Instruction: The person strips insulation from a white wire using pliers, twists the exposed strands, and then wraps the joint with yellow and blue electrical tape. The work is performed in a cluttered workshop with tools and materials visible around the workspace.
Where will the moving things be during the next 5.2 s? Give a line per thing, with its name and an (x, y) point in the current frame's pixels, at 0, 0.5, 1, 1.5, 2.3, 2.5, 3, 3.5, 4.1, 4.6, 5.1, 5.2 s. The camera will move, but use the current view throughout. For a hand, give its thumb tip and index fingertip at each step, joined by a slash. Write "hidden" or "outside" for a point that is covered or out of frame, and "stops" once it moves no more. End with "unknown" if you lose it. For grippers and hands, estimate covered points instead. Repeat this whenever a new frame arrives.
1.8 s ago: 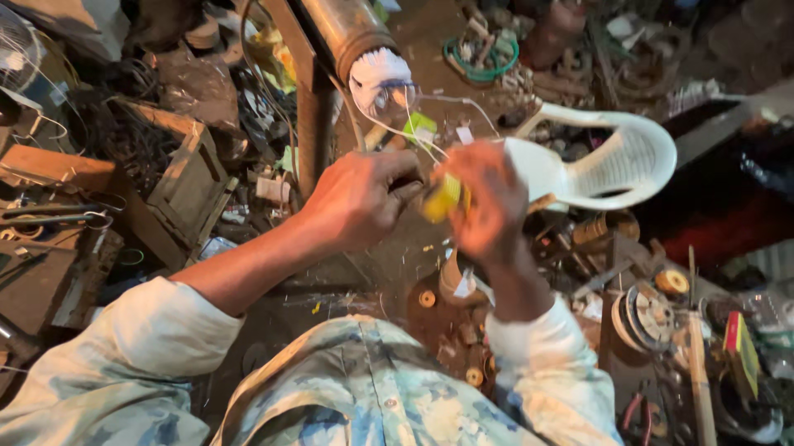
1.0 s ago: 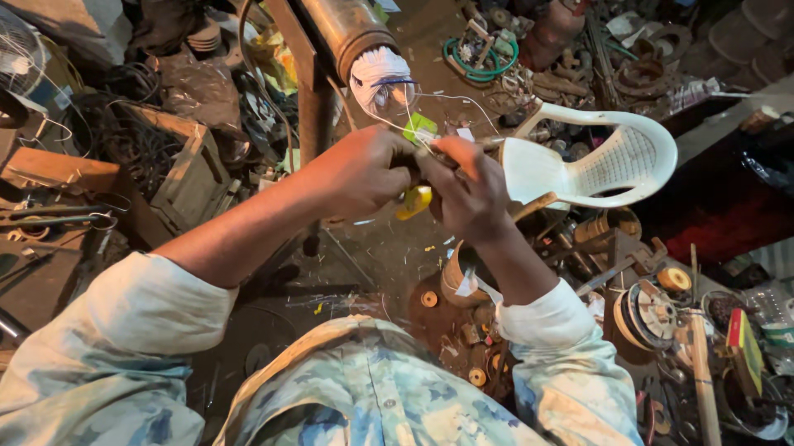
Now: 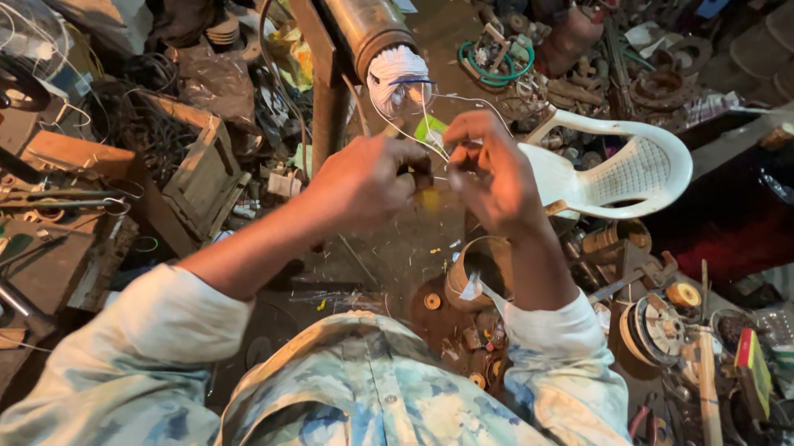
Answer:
yellow electrical tape roll: (429, 198) (431, 219) (444, 128) (435, 231) (432, 268) (431, 276) (430, 295) (391, 270) (231, 252) (11, 247) hidden hidden
grey sheathed cable: (361, 114) (368, 109) (374, 126) (371, 127) (375, 129) (376, 130) (373, 125) (360, 124) (353, 132) stops
white lead wire: (403, 131) (396, 121) (401, 124) (425, 144) (433, 152) (412, 141) (421, 139) (398, 150) (391, 149) stops
left hand: (419, 183)/(431, 176) (434, 169)/(431, 165) (408, 188)/(424, 160) (430, 200)/(431, 192) (432, 206)/(452, 180) (447, 168)/(441, 155) (439, 191)/(433, 170) (407, 218)/(411, 199) (250, 265)/(236, 244) (30, 257)/(19, 249) (40, 200)/(39, 205) (36, 200)/(32, 202)
right hand: (454, 171)/(448, 139) (440, 190)/(447, 185) (443, 147)/(453, 136) (496, 176)/(505, 169) (449, 210)/(443, 203) (449, 216)/(444, 211) (431, 269)/(423, 272) (402, 247)/(392, 242) (246, 241)/(243, 230) (270, 250)/(274, 227) (305, 259)/(308, 243) (312, 265)/(316, 250)

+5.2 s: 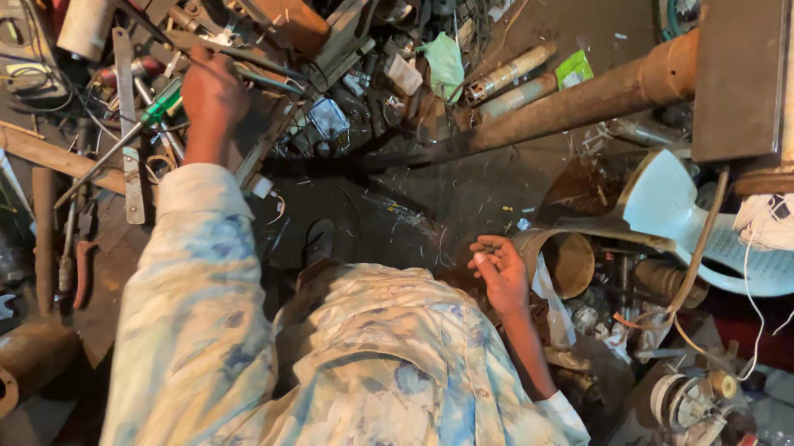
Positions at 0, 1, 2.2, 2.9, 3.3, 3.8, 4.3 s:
blue electrical tape roll: hidden (208, 59) (433, 264) (227, 129) (485, 322) (530, 414) outside
left hand: (233, 54)/(226, 51) (210, 29)/(195, 28) (437, 268)/(427, 253) (240, 133)/(214, 108) (470, 343)/(485, 327) (519, 419)/(535, 405) outside
right hand: (474, 252)/(478, 233) (484, 294)/(486, 277) (438, 296)/(454, 268) (454, 275)/(460, 250) (485, 354)/(487, 286) (552, 419)/(567, 419) outside

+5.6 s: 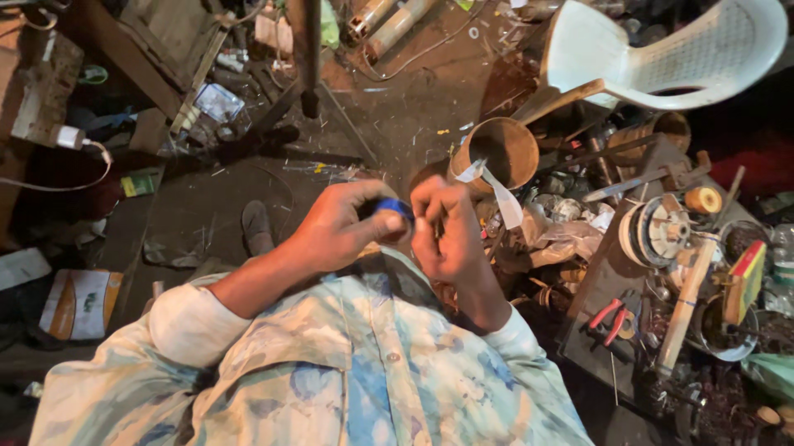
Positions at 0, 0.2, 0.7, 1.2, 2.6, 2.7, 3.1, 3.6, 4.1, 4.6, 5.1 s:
blue electrical tape roll: (392, 211) (385, 181) (414, 186) (366, 178) (396, 35) (424, 79) (379, 69) (354, 49) (348, 68) (344, 34) (336, 23)
left hand: (400, 222)/(399, 219) (384, 190)/(386, 190) (386, 190)/(387, 168) (366, 155)/(362, 150) (324, 68)/(336, 45) (322, 62)/(336, 41) (314, 75)/(334, 44) (332, 56)/outside (332, 58)/(340, 34) (317, 64)/(306, 55) (316, 48)/(304, 43)
right hand: (418, 214)/(430, 208) (426, 196)/(438, 184) (411, 208)/(427, 199) (363, 201)/(373, 191) (371, 61)/(389, 55) (390, 95)/(408, 74) (378, 93)/(366, 82) (359, 92)/(358, 82) (347, 99)/(349, 92) (364, 88)/(384, 53) (327, 58)/(340, 47)

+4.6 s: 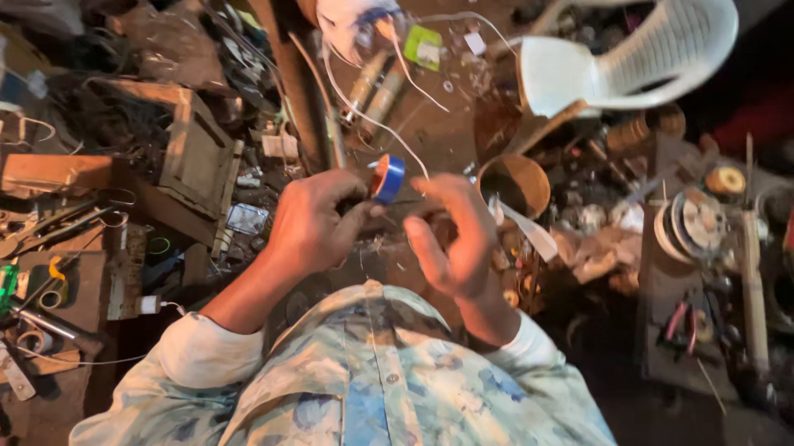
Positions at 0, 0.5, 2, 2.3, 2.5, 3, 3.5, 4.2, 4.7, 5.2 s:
blue electrical tape roll: (387, 180) (377, 171) (342, 166) (350, 165) (360, 164) (395, 199) (338, 167) (368, 161) (372, 183) (373, 167)
grey sheathed cable: (333, 126) (328, 127) (314, 115) (310, 111) (320, 111) (320, 123) (296, 113) (306, 110) (308, 121) (306, 112)
white lead wire: (387, 130) (388, 127) (373, 134) (373, 129) (380, 123) (379, 128) (348, 119) (397, 93) (389, 103) (391, 106)
left hand: (372, 208)/(361, 204) (369, 198)/(358, 196) (359, 188)/(340, 197) (358, 181)/(344, 180) (360, 189)/(351, 162) (351, 210)/(365, 187) (341, 183)/(332, 186) (364, 183)/(354, 178) (346, 207)/(348, 191) (369, 186)/(359, 177)
right hand: (420, 222)/(429, 191) (373, 196)/(382, 184) (383, 236)/(383, 218) (364, 195)/(365, 172) (360, 193)/(362, 184) (429, 194)/(406, 204) (389, 223)/(388, 188) (362, 194)/(365, 182) (397, 198)/(384, 183) (373, 192)/(373, 182)

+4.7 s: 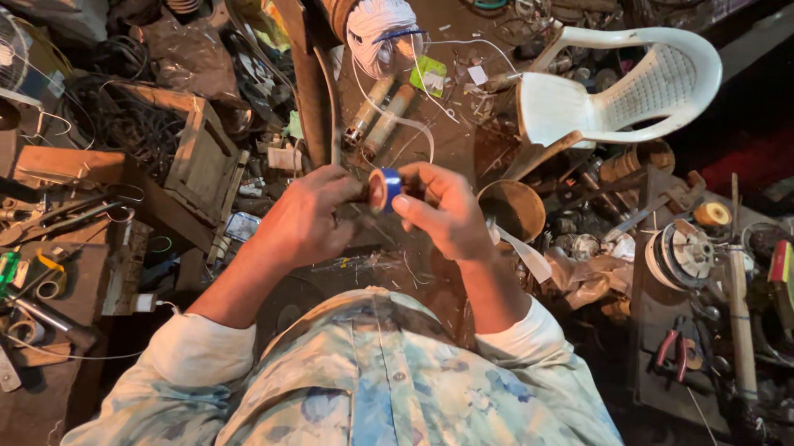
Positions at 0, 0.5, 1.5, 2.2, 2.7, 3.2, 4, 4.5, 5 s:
blue electrical tape roll: (385, 191) (385, 177) (389, 207) (386, 157) (383, 188) (392, 187) (379, 192) (371, 150) (377, 191)
grey sheathed cable: (335, 126) (338, 118) (342, 125) (330, 113) (335, 114) (336, 128) (328, 112) stops
white lead wire: (403, 120) (401, 123) (402, 129) (380, 126) (400, 122) (409, 115) (398, 121) (404, 118) (391, 123)
left hand: (358, 213)/(361, 198) (382, 194)/(373, 185) (385, 194)/(375, 191) (376, 178)/(369, 178) (376, 184)/(364, 180) (386, 219)/(369, 205) (369, 185)/(374, 163) (381, 181)/(369, 174) (367, 178)/(360, 173)
right hand: (408, 207)/(396, 193) (382, 202)/(383, 193) (386, 227)/(386, 217) (404, 221)/(403, 205) (378, 210)/(381, 200) (413, 197)/(404, 184) (379, 208)/(389, 209) (401, 205)/(405, 187) (374, 214)/(379, 208)

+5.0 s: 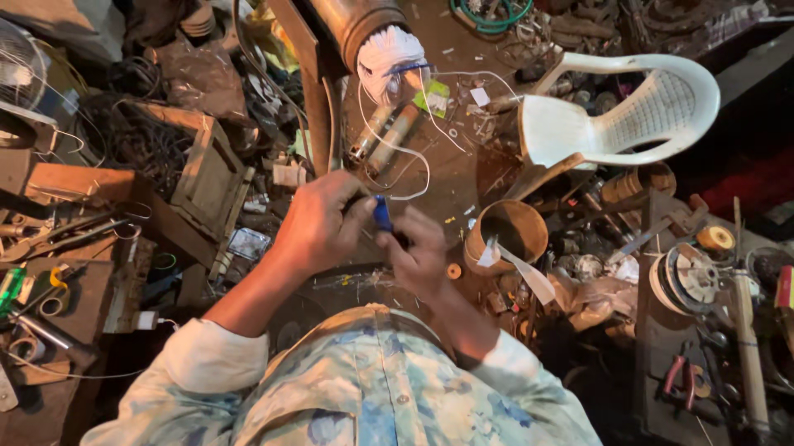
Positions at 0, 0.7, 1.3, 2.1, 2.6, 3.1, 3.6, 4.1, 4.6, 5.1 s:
blue electrical tape roll: (382, 213) (380, 182) (382, 184) (403, 234) (381, 187) (404, 217) (391, 189) (382, 174) (400, 186) (396, 204)
grey sheathed cable: (334, 136) (334, 135) (332, 143) (338, 147) (336, 143) (335, 135) (335, 135) (333, 134) (339, 126) (341, 114)
white lead wire: (397, 147) (400, 146) (390, 153) (410, 148) (406, 148) (409, 137) (409, 138) (400, 142) (409, 133) (411, 130)
left hand: (373, 201)/(366, 196) (375, 201)/(367, 202) (377, 213)/(369, 203) (378, 226)/(380, 209) (384, 201)/(374, 200) (379, 212)/(381, 193) (379, 205)/(377, 198) (390, 191)/(372, 200) (396, 196)/(391, 177) (401, 190)/(387, 181)
right hand: (379, 236)/(384, 229) (385, 195)/(389, 195) (403, 227)/(395, 215) (415, 229)/(406, 240) (382, 226)/(392, 208) (423, 209)/(409, 218) (383, 222)/(394, 210) (411, 224)/(410, 203) (401, 204)/(394, 193) (398, 210)/(391, 188)

